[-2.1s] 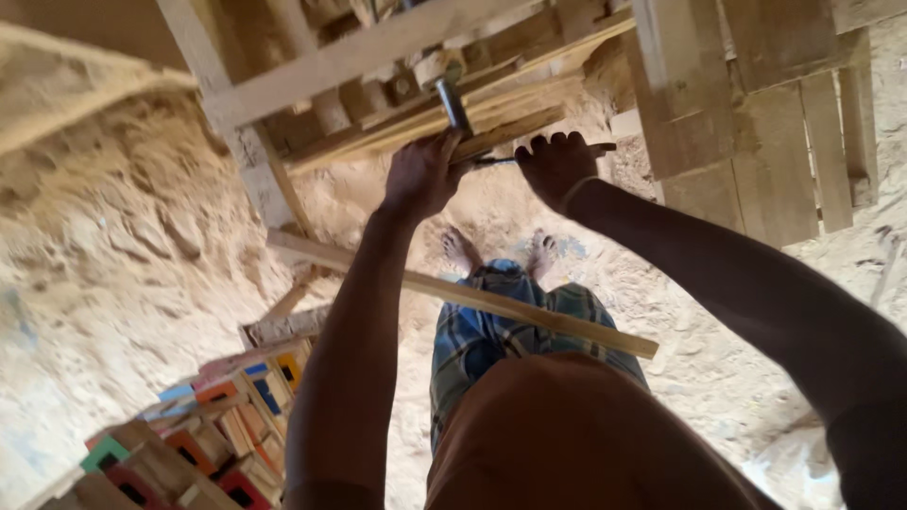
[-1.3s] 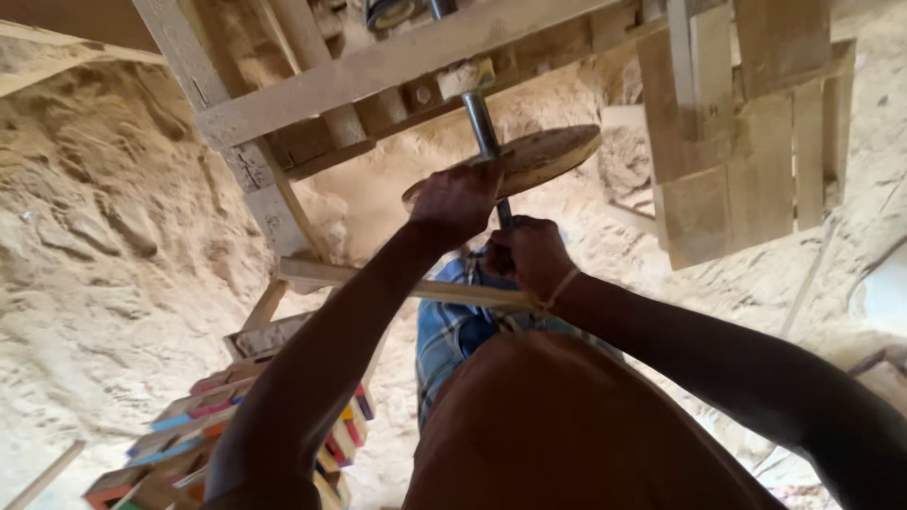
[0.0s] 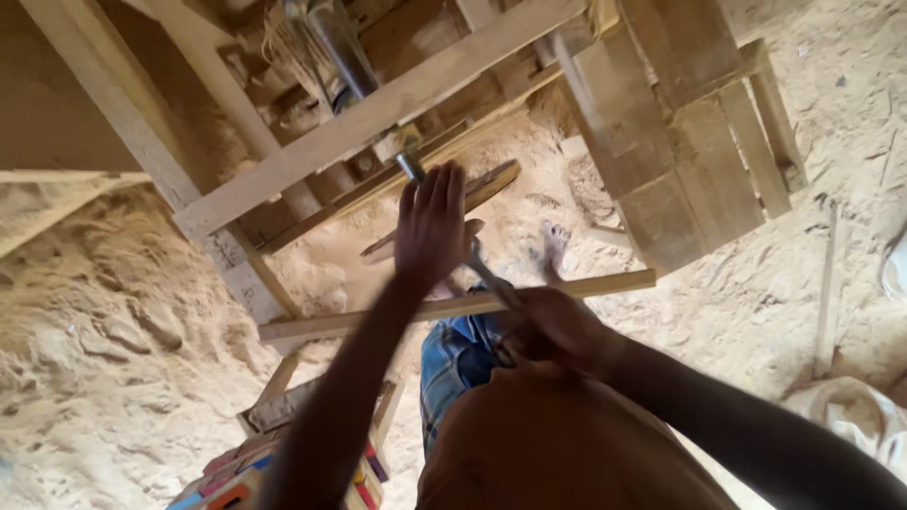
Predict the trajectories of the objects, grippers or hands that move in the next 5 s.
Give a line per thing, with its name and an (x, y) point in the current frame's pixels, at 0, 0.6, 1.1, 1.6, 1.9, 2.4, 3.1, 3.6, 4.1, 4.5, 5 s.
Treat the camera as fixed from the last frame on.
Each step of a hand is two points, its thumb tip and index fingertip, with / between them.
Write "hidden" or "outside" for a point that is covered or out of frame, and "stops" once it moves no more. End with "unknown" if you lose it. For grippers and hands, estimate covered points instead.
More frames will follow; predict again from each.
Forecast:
metal open-ended wrench: (502, 289) (722, 255) (624, 206) (623, 191) (553, 224) (577, 231) (608, 224) (587, 263) (597, 264) (594, 251) (579, 199)
long wooden stick: (461, 305) (446, 289) (448, 276) (465, 246) (437, 229) (442, 207) (438, 209) (445, 170) (451, 168) (460, 174) (451, 209)
left hand: (478, 230)/(465, 182) (576, 275)/(573, 249) (602, 239)/(581, 224) (579, 219)/(566, 186) (573, 195)/(558, 167) (580, 177)/(567, 151) (574, 173)/(567, 149) (554, 140)/(543, 112) (547, 147)/(542, 118) (551, 151)/(543, 119) (578, 158)/(562, 119)
right hand: (512, 310)/(513, 318) (709, 288)/(707, 283) (597, 234)/(604, 213) (588, 210)/(594, 196) (543, 239)/(548, 231) (564, 225)/(559, 220) (598, 219)/(578, 222) (576, 264)/(566, 275) (588, 267)/(580, 280) (585, 258)/(579, 262) (587, 208)/(595, 179)

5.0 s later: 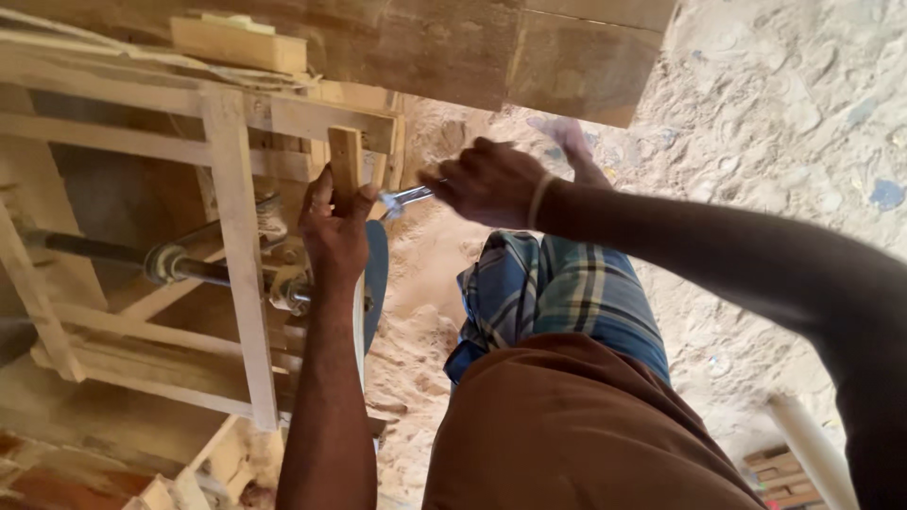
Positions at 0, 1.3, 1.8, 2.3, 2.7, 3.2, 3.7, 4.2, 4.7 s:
metal open-ended wrench: (432, 190) (493, 131) (458, 128) (436, 97) (465, 98) (481, 134) (378, 371) (393, 359) hidden
long wooden stick: (357, 297) (373, 265) (383, 298) (388, 296) (396, 285) (397, 232) (379, 272) (384, 262) (398, 266)
left hand: (375, 185)/(344, 159) (397, 156)/(354, 136) (389, 147)/(380, 146) (398, 144)/(389, 146) (405, 139)/(388, 140) (441, 331)/(444, 336) (373, 410)/(389, 388) (379, 392)/(396, 379) (453, 315)/(429, 317)
right hand: (451, 183)/(425, 162) (510, 167)/(507, 152) (471, 143)/(474, 128) (464, 117)/(468, 104) (500, 119)/(502, 100) (515, 160)/(521, 161) (400, 377)/(401, 364) (408, 369)/(407, 356) (572, 233)/(566, 228)

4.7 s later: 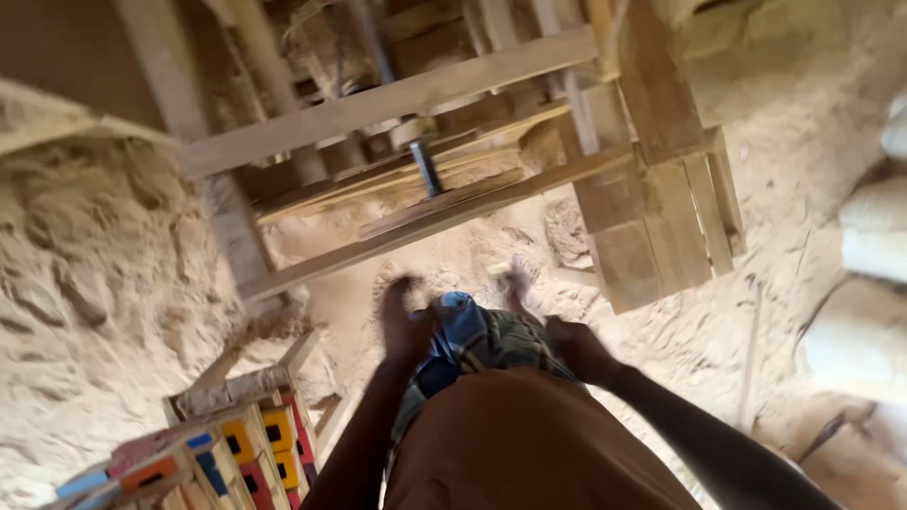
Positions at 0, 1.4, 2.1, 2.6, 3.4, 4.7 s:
metal open-ended wrench: hidden (686, 233) (649, 280) (636, 275) (545, 258) (611, 164)
long wooden stick: (439, 221) (418, 235) (417, 231) (426, 230) (473, 210) (480, 227)
left hand: (425, 294)/(400, 275) (536, 214)/(545, 158) (531, 194)/(538, 176) (546, 202)/(542, 178) (281, 252)/(302, 241) (312, 254)/(317, 251)
right hand: (548, 333)/(544, 327) (642, 225)/(641, 224) (639, 296)/(635, 306) (625, 293)/(622, 301) (547, 271)/(545, 268) (602, 186)/(614, 185)

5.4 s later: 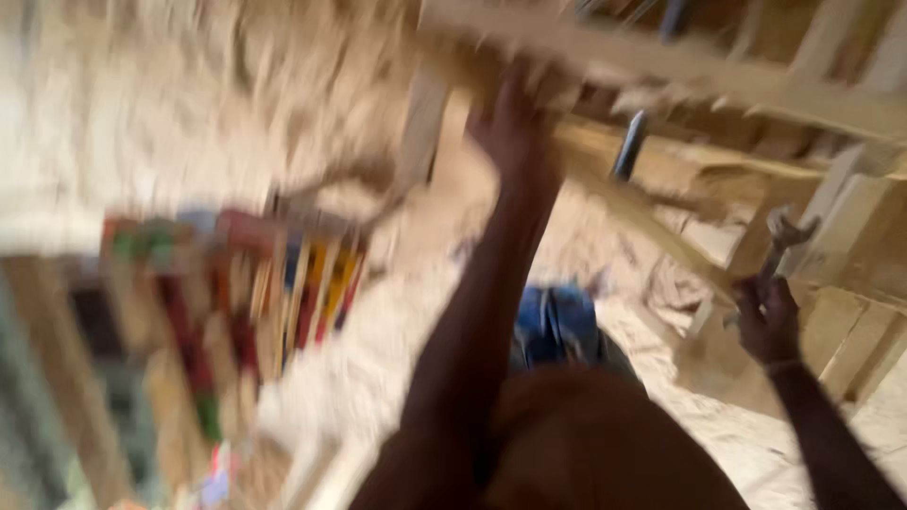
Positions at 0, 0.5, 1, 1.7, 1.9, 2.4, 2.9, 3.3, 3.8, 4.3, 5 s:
metal open-ended wrench: (768, 269) (747, 319) (722, 377) (699, 386) (710, 381) (729, 383) (754, 349) (827, 312) (792, 294) (818, 291) (852, 310)
long wooden stick: (595, 184) (528, 270) (574, 257) (543, 241) (556, 247) (559, 259) (566, 248) (558, 248) (570, 255) stops
left hand: (508, 134)/(484, 95) (502, 300)/(500, 301) (638, 287)/(616, 252) (614, 262)/(595, 236) (625, 272)/(604, 246) (629, 284)/(592, 264) (639, 279)/(595, 259) (626, 277)/(590, 255) (623, 283)/(588, 268) (618, 284)/(583, 274) (601, 281)/(588, 275)
right hand: (745, 279)/(753, 278) (736, 322)/(734, 310) (744, 362)/(749, 356) (683, 390)/(680, 385) (694, 382)/(686, 382) (713, 383)/(702, 384) (744, 364)/(746, 352) (830, 329)/(841, 324) (813, 303)/(817, 298) (815, 299)/(816, 290) (813, 316)/(822, 317)

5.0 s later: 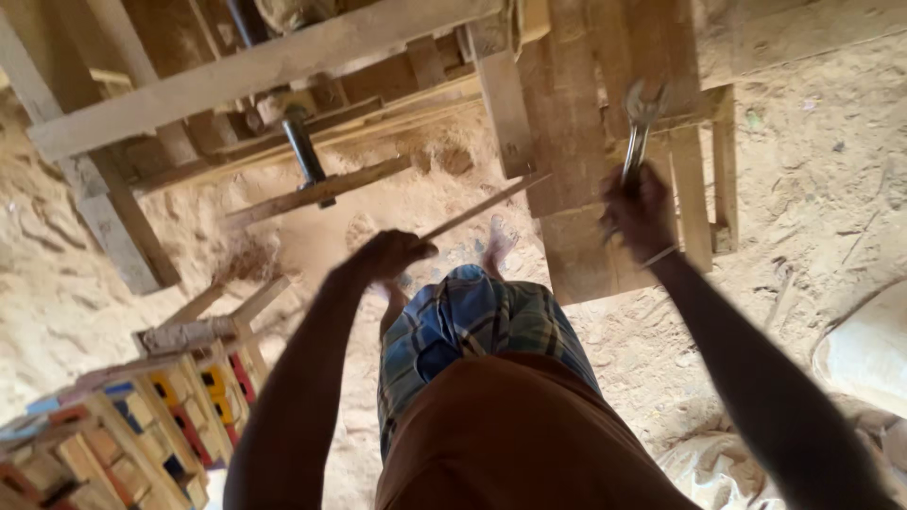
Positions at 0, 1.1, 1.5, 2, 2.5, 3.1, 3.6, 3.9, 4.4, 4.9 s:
metal open-ended wrench: (632, 160) (548, 189) (540, 196) (574, 197) (576, 186) (572, 183) (617, 175) (606, 246) (580, 258) (568, 223)
long wooden stick: (390, 252) (507, 197) (504, 202) (505, 205) (505, 197) (509, 197) (507, 195) (475, 239) (376, 273) (380, 250)
left hand: (432, 257)/(429, 254) (497, 200)/(498, 190) (497, 202)/(497, 193) (498, 203)/(500, 200) (499, 204)/(506, 198) (501, 208)/(506, 201) (497, 211)/(504, 202) (503, 250)/(500, 227) (456, 290)/(450, 255) (408, 266)/(398, 236)
right hand: (606, 185)/(615, 181) (517, 203)/(522, 196) (516, 209)/(521, 202) (580, 212)/(588, 207) (583, 199)/(588, 196) (586, 197)/(591, 196) (608, 199)/(615, 202) (579, 265)/(577, 246) (554, 275)/(548, 272) (553, 238)/(548, 236)

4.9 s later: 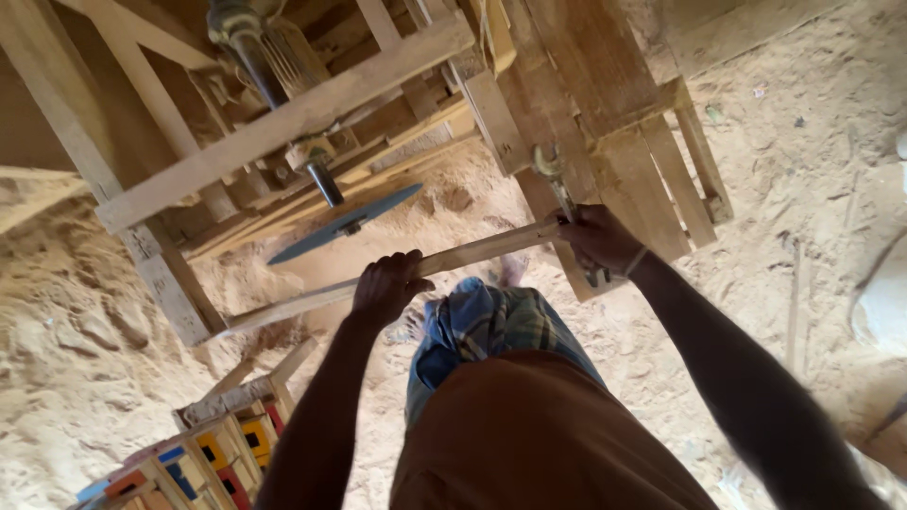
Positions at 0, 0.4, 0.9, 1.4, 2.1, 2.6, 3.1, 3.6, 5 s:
metal open-ended wrench: (570, 213) (625, 186) (584, 157) (590, 133) (586, 136) (554, 158) (641, 216) (658, 238) (541, 240)
long wooden stick: (404, 272) (403, 279) (405, 254) (408, 255) (402, 258) (401, 262) (406, 275) (435, 257) (401, 279)
left hand: (431, 285)/(417, 259) (469, 259)/(447, 238) (451, 229)/(429, 221) (444, 231)/(426, 224) (439, 228)/(426, 225) (438, 229)/(428, 222) (465, 234)/(458, 210) (475, 244)/(468, 229) (473, 274)/(473, 257)
right hand: (560, 228)/(554, 229) (606, 196)/(606, 195) (573, 168)/(580, 170) (566, 143)/(572, 145) (564, 147)/(576, 145) (557, 159)/(569, 156) (617, 219)/(621, 226) (640, 204)/(641, 212) (539, 258)/(531, 229)

